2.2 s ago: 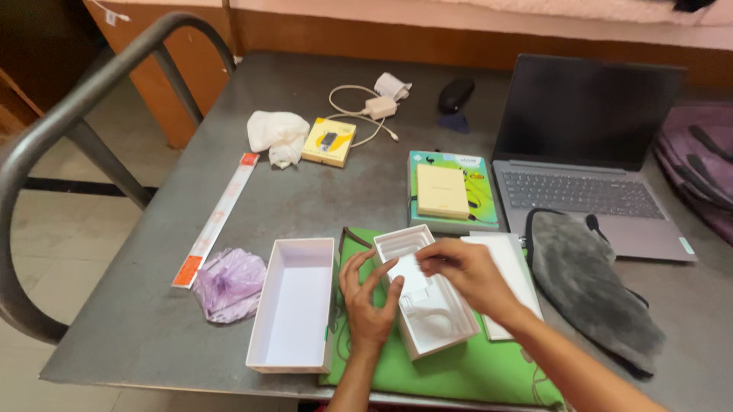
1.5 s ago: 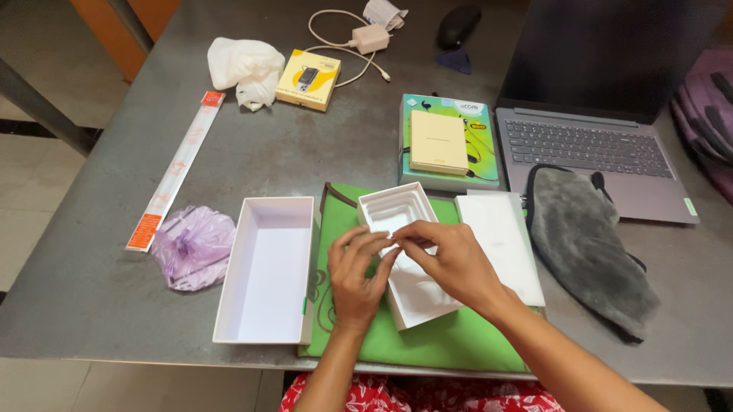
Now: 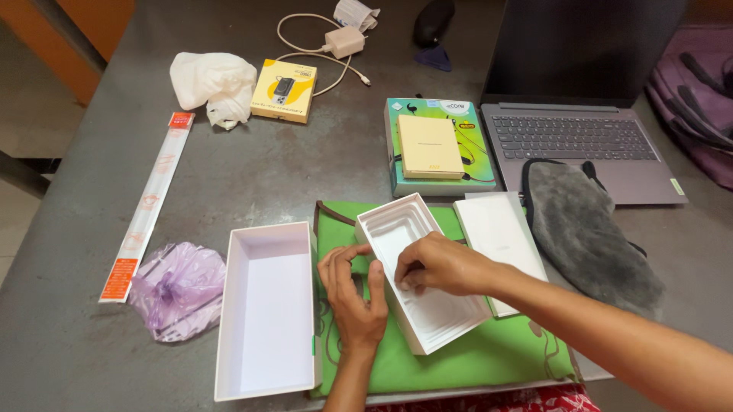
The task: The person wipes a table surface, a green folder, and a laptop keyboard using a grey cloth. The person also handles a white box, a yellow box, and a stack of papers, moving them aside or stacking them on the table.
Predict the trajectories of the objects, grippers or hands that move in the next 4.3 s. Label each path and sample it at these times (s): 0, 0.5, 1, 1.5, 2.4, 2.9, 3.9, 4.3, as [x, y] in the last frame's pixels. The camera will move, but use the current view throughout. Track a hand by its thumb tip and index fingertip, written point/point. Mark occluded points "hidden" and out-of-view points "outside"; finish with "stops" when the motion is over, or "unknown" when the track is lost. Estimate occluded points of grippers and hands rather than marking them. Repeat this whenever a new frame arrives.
right hand: [408, 283]/[402, 282] [404, 282]/[401, 283] [403, 290]/[402, 285] [412, 307]/[410, 291] [409, 307]/[402, 294] [412, 311]/[404, 297] [411, 308]/[402, 274] [411, 309]/[391, 266]

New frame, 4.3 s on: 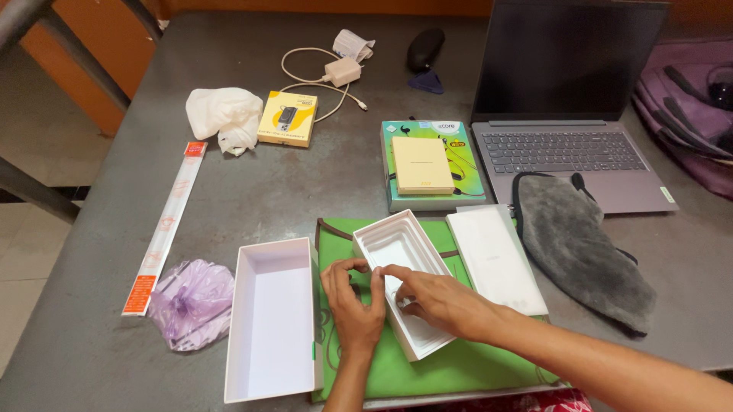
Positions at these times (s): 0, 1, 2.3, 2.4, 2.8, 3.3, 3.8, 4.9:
phone in white sleeve: [497, 260] [497, 260] [507, 257] [496, 247] [535, 216] [452, 253] [442, 272] [478, 298]
left hand: [379, 273]/[364, 265] [375, 274]/[359, 266] [493, 252]/[479, 234] [502, 265]/[462, 236] [541, 243]/[492, 208] [427, 264]/[409, 249] [430, 301]/[401, 268] [439, 329]/[425, 302]
right hand: [407, 313]/[385, 271] [404, 307]/[370, 262] [510, 283]/[532, 268] [505, 277]/[518, 263] [555, 237]/[554, 228] [480, 243]/[480, 237] [469, 265]/[466, 252] [490, 283]/[474, 258]

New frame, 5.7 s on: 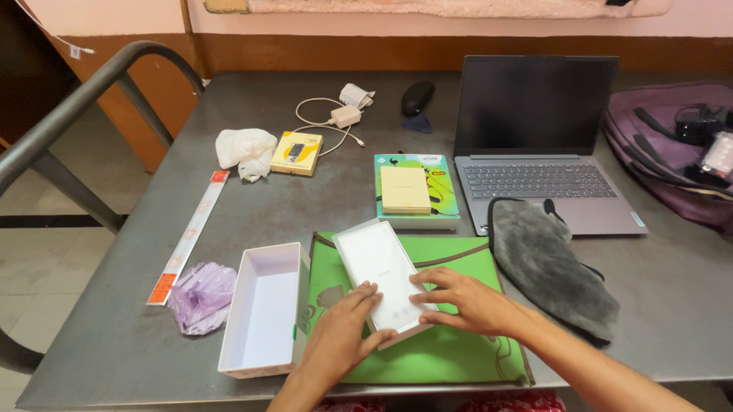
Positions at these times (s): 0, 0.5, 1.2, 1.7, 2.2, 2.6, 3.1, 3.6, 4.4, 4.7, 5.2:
white phone box base: [387, 292] [387, 292] [387, 292] [387, 292] [387, 292] [387, 292] [387, 292] [379, 297] [391, 317] [388, 322] [384, 318]
OPPO phone box lid: [266, 309] [266, 309] [266, 309] [266, 309] [266, 309] [271, 282] [321, 235] [418, 207] [374, 269] [375, 279] [374, 279]
left hand: [391, 336]/[375, 298] [380, 324]/[349, 263] [380, 342]/[352, 262] [394, 314]/[357, 247] [395, 332]/[360, 251] [299, 285]/[229, 263] [314, 235]/[267, 217] [333, 260]/[327, 248] [335, 277]/[344, 271] [348, 273]/[351, 279] [360, 280]/[353, 296]
right hand: [426, 323]/[415, 303] [408, 313]/[388, 260] [417, 324]/[381, 267] [387, 275]/[382, 235] [388, 289]/[393, 245] [441, 241]/[438, 238] [405, 237]/[410, 202] [406, 192]/[409, 200] [338, 269]/[376, 246] [343, 297]/[385, 249] [406, 270]/[405, 292]

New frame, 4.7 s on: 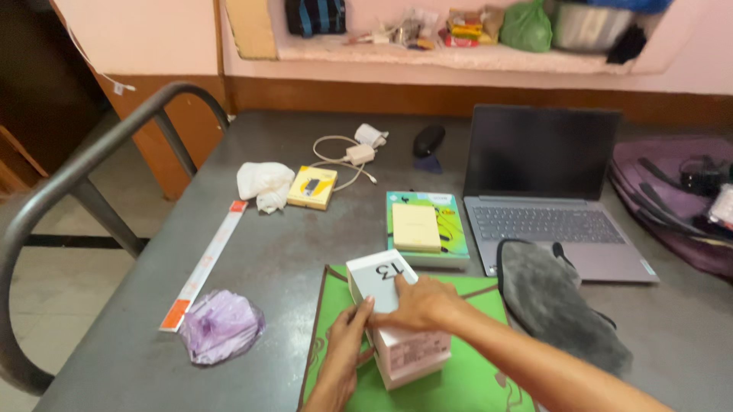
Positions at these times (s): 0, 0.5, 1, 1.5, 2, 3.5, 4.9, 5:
white phone box base: [407, 353] [402, 347] [400, 335] [400, 327] [401, 350] [400, 341] [400, 336] [401, 335]
OPPO phone box lid: [397, 307] [394, 307] [395, 298] [397, 297] [396, 304] [392, 298] stops
left hand: [367, 301]/[368, 308] [378, 309]/[368, 325] [377, 308]/[363, 324] [374, 307]/[365, 324] [373, 289]/[380, 290] [363, 292]/[369, 291] [385, 305]/[381, 297] [385, 308]/[383, 298]
right hand: [362, 325]/[403, 278] [424, 299]/[421, 323] [427, 301]/[417, 313] [430, 309]/[422, 320] [423, 272]/[405, 287] [426, 281]/[413, 288] [424, 299]/[408, 302] [426, 301]/[410, 304]

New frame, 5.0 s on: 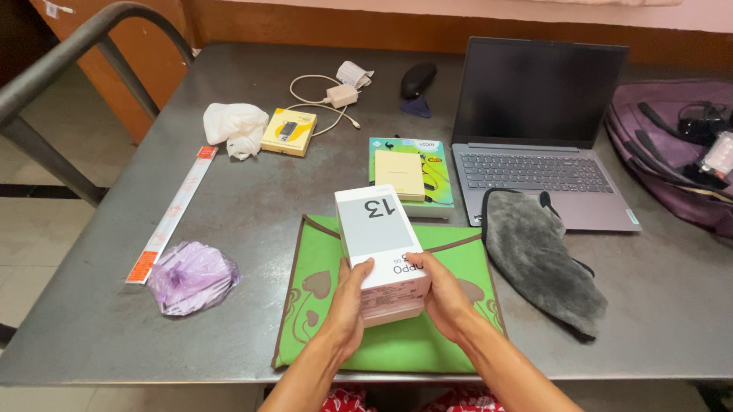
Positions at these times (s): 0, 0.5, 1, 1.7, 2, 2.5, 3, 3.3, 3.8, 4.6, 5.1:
white phone box base: [386, 291] [388, 294] [389, 294] [391, 294] [392, 298] [389, 293] [393, 281] [393, 267] [372, 262] [364, 246] [359, 244]
OPPO phone box lid: [381, 248] [386, 253] [386, 250] [388, 255] [388, 262] [386, 262] [393, 258] [399, 247] [385, 245] [386, 226] [374, 227]
left hand: [370, 262]/[368, 251] [370, 266]/[353, 266] [373, 264]/[346, 258] [370, 269]/[347, 262] [372, 264]/[373, 262] [368, 278]/[360, 294] [382, 286]/[364, 296] [341, 262]/[354, 270] [339, 240]/[374, 225] [341, 247]/[366, 232] [350, 257]/[379, 243]
right hand: [415, 256]/[397, 258] [420, 251]/[415, 258] [421, 254]/[407, 262] [416, 257]/[400, 264] [410, 254]/[396, 267] [414, 270]/[409, 286] [423, 281]/[411, 286] [442, 274]/[419, 267] [431, 247]/[422, 236] [395, 223]/[399, 187] [371, 247]/[386, 200]

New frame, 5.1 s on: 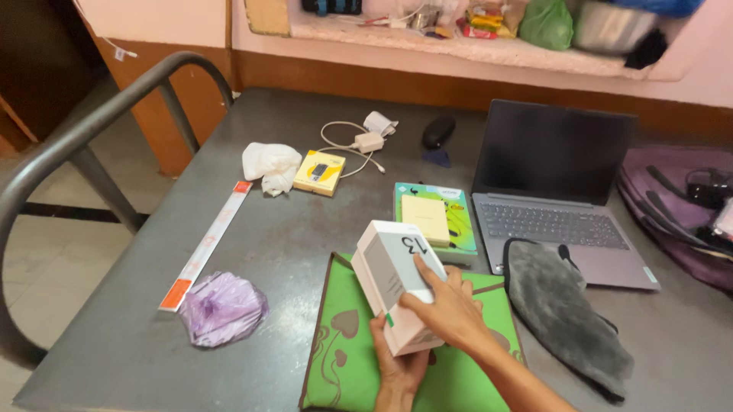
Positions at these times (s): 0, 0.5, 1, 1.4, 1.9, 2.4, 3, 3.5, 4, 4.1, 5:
white phone box base: [389, 300] [406, 328] [419, 330] [419, 329] [418, 314] [417, 310] [410, 305] [405, 302] [419, 304] [421, 303] [408, 304]
OPPO phone box lid: [404, 284] [419, 314] [425, 314] [426, 317] [428, 311] [412, 322] [404, 316] [399, 311] [413, 310] [415, 310] [403, 309]
grey cloth: [562, 314] [562, 314] [562, 314] [562, 314] [562, 314] [573, 324] [429, 327] [457, 312] [485, 340] [497, 338] [458, 316]
left hand: [380, 312]/[407, 299] [373, 289]/[385, 295] [386, 293]/[392, 299] [382, 294]/[392, 298] [414, 286]/[395, 271] [404, 360]/[424, 336] [374, 299]/[357, 276] [372, 283]/[360, 272] [407, 310]/[378, 283] [406, 310]/[378, 283] [400, 311]/[375, 277]
right hand: [403, 305]/[417, 259] [403, 328]/[429, 282] [392, 292]/[416, 253] [390, 293]/[414, 258] [444, 275]/[452, 243] [562, 316]/[564, 299] [391, 345]/[383, 300] [445, 273]/[452, 260] [484, 308]/[476, 283] [496, 298]/[489, 274] [442, 337]/[438, 298]

